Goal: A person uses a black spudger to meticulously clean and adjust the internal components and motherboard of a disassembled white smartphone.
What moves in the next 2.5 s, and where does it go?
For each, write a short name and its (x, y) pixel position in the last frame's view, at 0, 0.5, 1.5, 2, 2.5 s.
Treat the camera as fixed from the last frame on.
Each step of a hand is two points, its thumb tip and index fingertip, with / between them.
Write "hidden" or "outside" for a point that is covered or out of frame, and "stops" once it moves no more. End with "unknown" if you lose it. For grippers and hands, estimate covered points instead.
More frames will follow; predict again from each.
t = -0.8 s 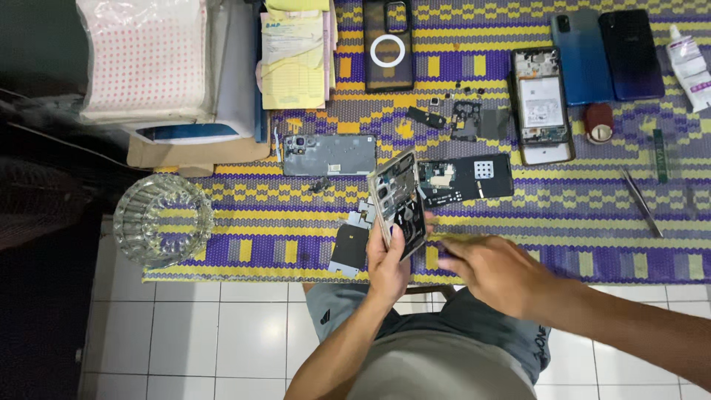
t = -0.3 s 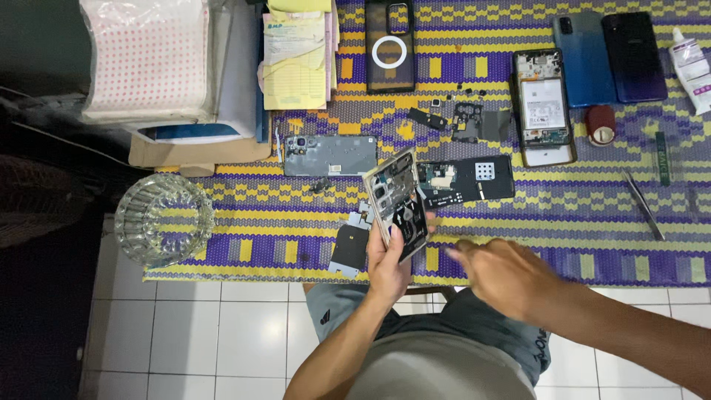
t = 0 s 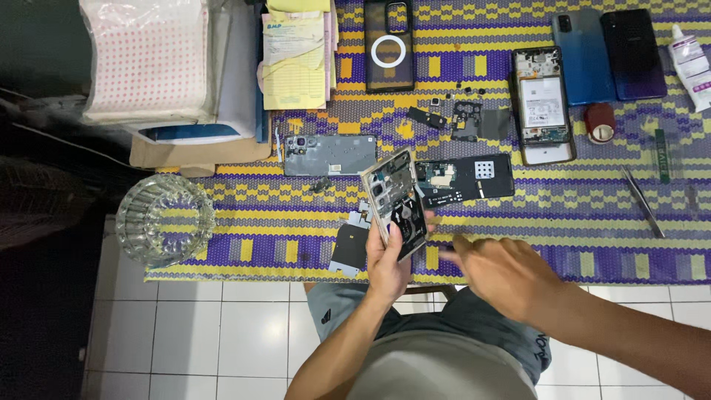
black spudger: hidden hidden (453, 253) (488, 242) (493, 251)
right hand: (461, 259)/(458, 250) (463, 258)/(446, 244) (447, 262)/(428, 242) (473, 251)/(454, 231) (484, 254)/(467, 230)

